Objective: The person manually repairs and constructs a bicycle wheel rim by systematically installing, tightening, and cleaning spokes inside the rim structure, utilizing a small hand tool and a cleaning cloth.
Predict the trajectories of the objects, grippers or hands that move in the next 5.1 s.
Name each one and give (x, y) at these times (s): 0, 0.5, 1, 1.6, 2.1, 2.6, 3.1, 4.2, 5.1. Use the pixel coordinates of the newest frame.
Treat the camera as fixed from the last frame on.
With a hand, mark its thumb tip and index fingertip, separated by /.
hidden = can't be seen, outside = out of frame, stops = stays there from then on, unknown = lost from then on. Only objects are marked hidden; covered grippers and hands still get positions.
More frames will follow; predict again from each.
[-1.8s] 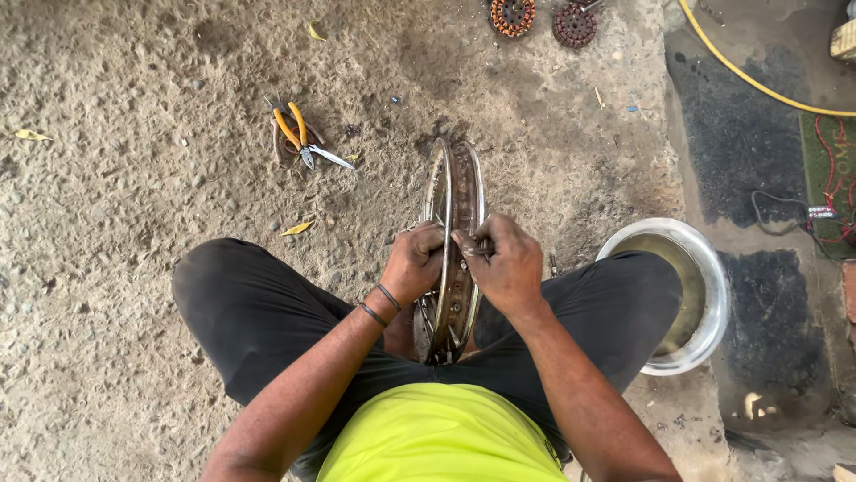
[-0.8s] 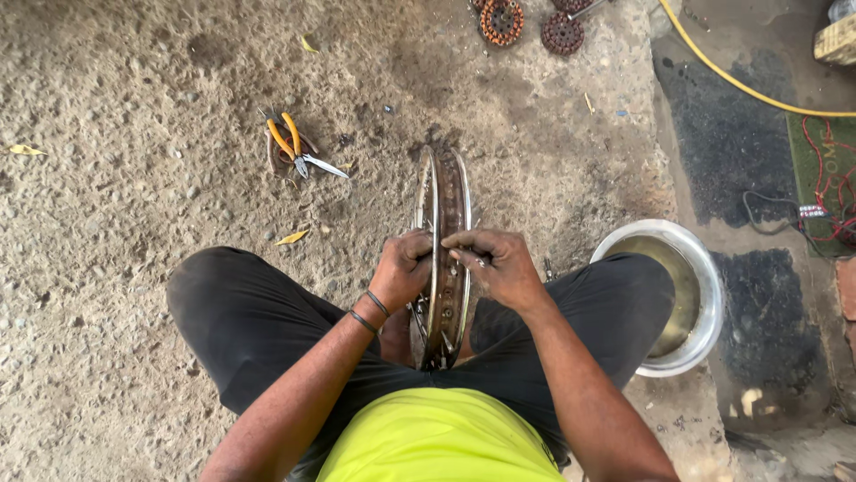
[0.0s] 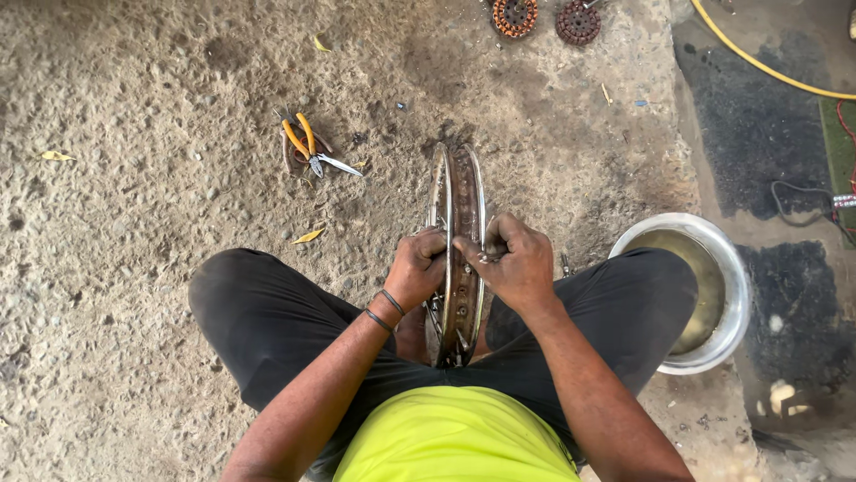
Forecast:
spoked metal wheel rim: (457, 254) (459, 252) (460, 254) (457, 254) (457, 250) (456, 247) (460, 236) (471, 205) (485, 256)
small metal spoke wrench: (484, 256) (483, 246) (480, 252) (478, 253) (655, 241) (715, 265) (763, 284) (625, 245) (593, 270)
left hand: (448, 251)/(450, 251) (452, 250)/(459, 237) (450, 253)/(456, 241) (449, 252)/(457, 241) (445, 253)/(454, 245) (446, 254)/(453, 244) (469, 265)/(459, 259) (470, 239)/(465, 248) (477, 201)/(479, 231)
right hand: (463, 242)/(489, 246) (461, 237)/(486, 239) (463, 237)/(490, 242) (468, 238)/(486, 240) (631, 217)/(640, 220) (659, 274)/(680, 270) (744, 272)/(744, 268) (612, 233)/(619, 231) (582, 271)/(590, 264)

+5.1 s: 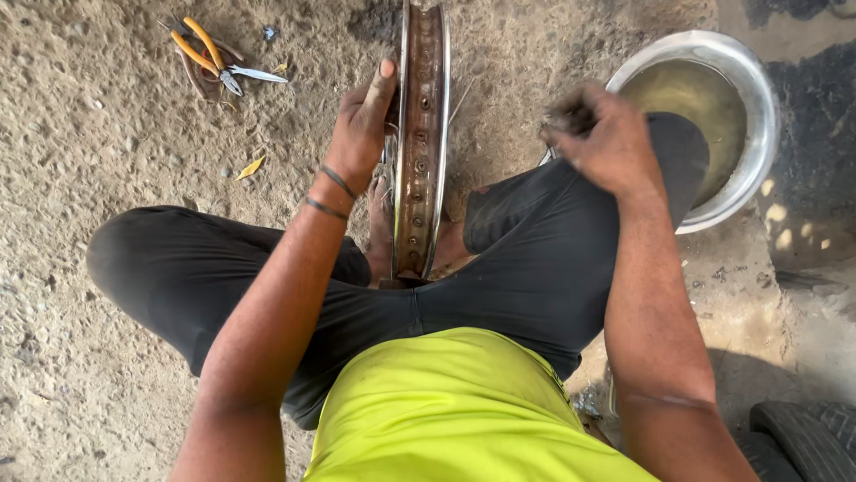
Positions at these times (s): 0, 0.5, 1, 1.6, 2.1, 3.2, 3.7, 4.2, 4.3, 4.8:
spoked metal wheel rim: (419, 141) (410, 140) (329, 153) (332, 142) (333, 150) (348, 156) (357, 155) (359, 155) (361, 155) (353, 151)
small metal spoke wrench: (559, 127) (438, 126) (320, 125) (309, 165) (312, 118) hidden hidden hidden hidden (383, 68)
left hand: (384, 68)/(408, 110) (416, 104)/(419, 119) (256, 111)/(282, 116) (257, 112)/(277, 109) (269, 109)/(285, 111) (296, 101)/(296, 94) (319, 103)/(313, 79) (301, 177)/(318, 186) (302, 173)/(310, 170) (351, 118)/(346, 101)
right hand: (546, 132)/(555, 121) (437, 127)/(428, 119) (346, 138)/(342, 130) (301, 171)/(306, 156) (320, 119)/(322, 115) (331, 55)/(330, 52) (320, 102)/(316, 103) (330, 90)/(321, 92) (334, 88)/(324, 71) (365, 82)/(351, 83)

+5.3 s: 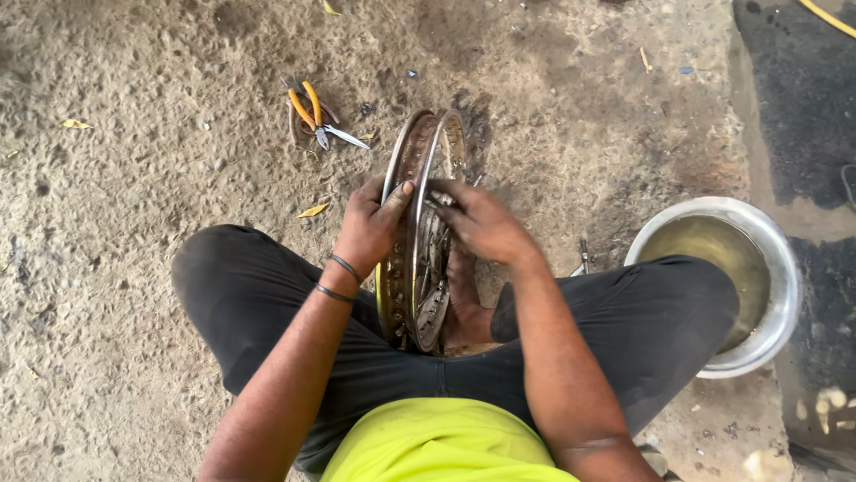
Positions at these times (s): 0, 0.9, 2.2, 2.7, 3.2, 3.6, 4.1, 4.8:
small metal spoke wrench: (440, 202) hidden (444, 185) hidden hidden hidden hidden (426, 217)
left hand: (406, 189)/(411, 194) (413, 175)/(418, 188) (397, 191)/(402, 202) (375, 184)/(382, 153) (365, 235)/(369, 234) (359, 235)/(370, 229) (406, 189)/(392, 175) (395, 188)/(399, 189)
right hand: (444, 213)/(436, 189) (430, 224)/(432, 213) (454, 190)/(448, 180) (427, 174)/(413, 178) (414, 184)/(402, 190) (423, 181)/(417, 176) (458, 169)/(446, 169) (424, 232)/(423, 211)

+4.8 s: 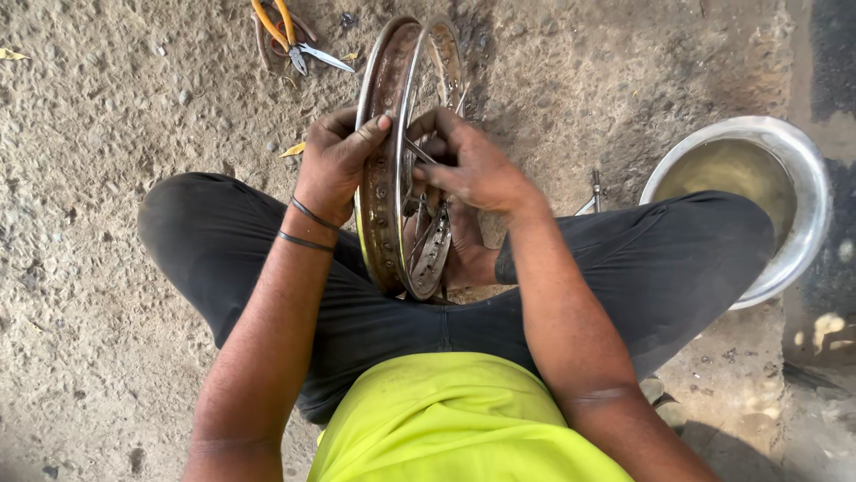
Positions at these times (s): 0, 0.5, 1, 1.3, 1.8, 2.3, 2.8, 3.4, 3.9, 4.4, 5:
small metal spoke wrench: (420, 153) (428, 125) (436, 100) hidden hidden hidden (479, 93) (426, 143) (423, 143) (419, 144) (447, 81)
left hand: (381, 120)/(387, 120) (376, 119)/(382, 116) (390, 125)/(392, 124) (387, 121)/(366, 73) (350, 151)/(363, 173) (355, 179)/(362, 170) (401, 123)/(385, 105) (387, 128)/(402, 122) (381, 129)/(397, 122) (388, 124)/(405, 119) (410, 133)/(404, 94)
right hand: (419, 171)/(416, 146) (421, 184)/(423, 172) (440, 99)/(429, 102) (421, 102)/(401, 98) (405, 118)/(393, 121) (416, 111)/(404, 113) (489, 90)/(474, 92) (435, 150)/(443, 146) (421, 160)/(425, 155) (429, 155)/(436, 144) (458, 84)/(458, 79)

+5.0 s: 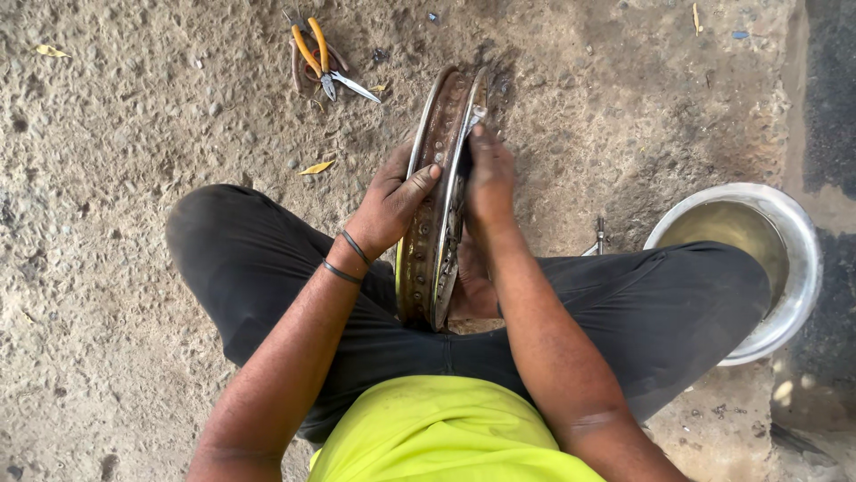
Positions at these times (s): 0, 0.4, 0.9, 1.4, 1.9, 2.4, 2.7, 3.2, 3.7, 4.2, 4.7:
small metal spoke wrench: (472, 125) (474, 131) (478, 142) (483, 158) (461, 184) (446, 202) (473, 150) hidden hidden hidden hidden
left hand: (437, 171)/(434, 134) (446, 171)/(442, 114) (388, 200)/(400, 221) (440, 197)/(440, 186) (421, 161)/(429, 164) (419, 160)/(422, 156) (421, 162)/(423, 156) (441, 163)/(432, 119) (418, 203)/(413, 222) (393, 172)/(399, 165) (433, 157)/(430, 153)
right hand: (483, 129)/(481, 124) (445, 148)/(439, 138) (439, 152)/(430, 145) (472, 171)/(463, 170) (452, 177)/(450, 181) (439, 227)/(431, 205) (485, 142)/(486, 129) (449, 145)/(437, 144) (439, 151)/(431, 149) (501, 146)/(494, 155) (464, 176)/(458, 174)

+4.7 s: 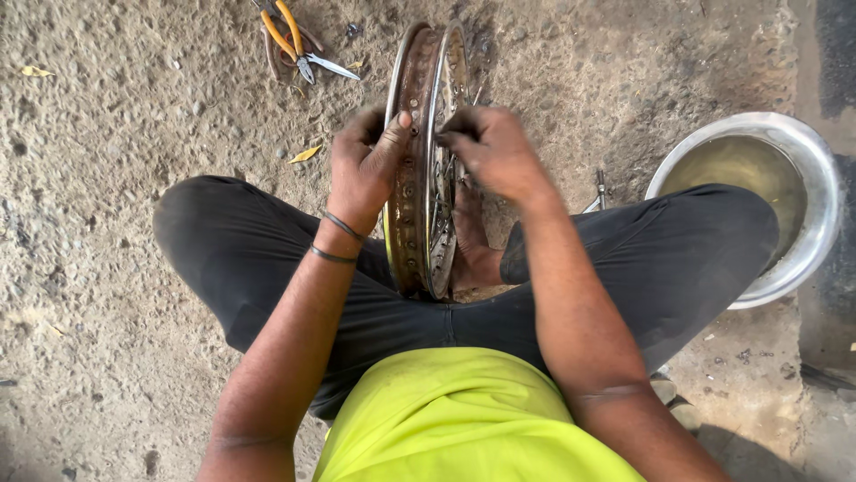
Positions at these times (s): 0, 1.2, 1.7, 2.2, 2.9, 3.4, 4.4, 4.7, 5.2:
spoked metal wheel rim: (425, 161) (430, 166) (434, 167) (433, 166) (430, 165) (427, 166) (453, 165) (473, 165) (484, 167)
small metal spoke wrench: hidden (463, 83) hidden hidden hidden hidden (499, 83) hidden hidden
left hand: (405, 119)/(404, 116) (427, 120)/(428, 115) (427, 124)/(412, 92) (384, 158)/(396, 163) (406, 109)/(395, 100) (418, 123)/(424, 121) (457, 97)/(463, 95) (471, 118)/(478, 89) (486, 135)/(498, 120)
right hand: (444, 138)/(439, 137) (462, 81)/(460, 72) (432, 119)/(423, 118) (461, 114)/(444, 95) (477, 136)/(474, 139) (437, 178)/(432, 161) (509, 73)/(505, 66) (574, 44)/(556, 53) (526, 82)/(522, 85)

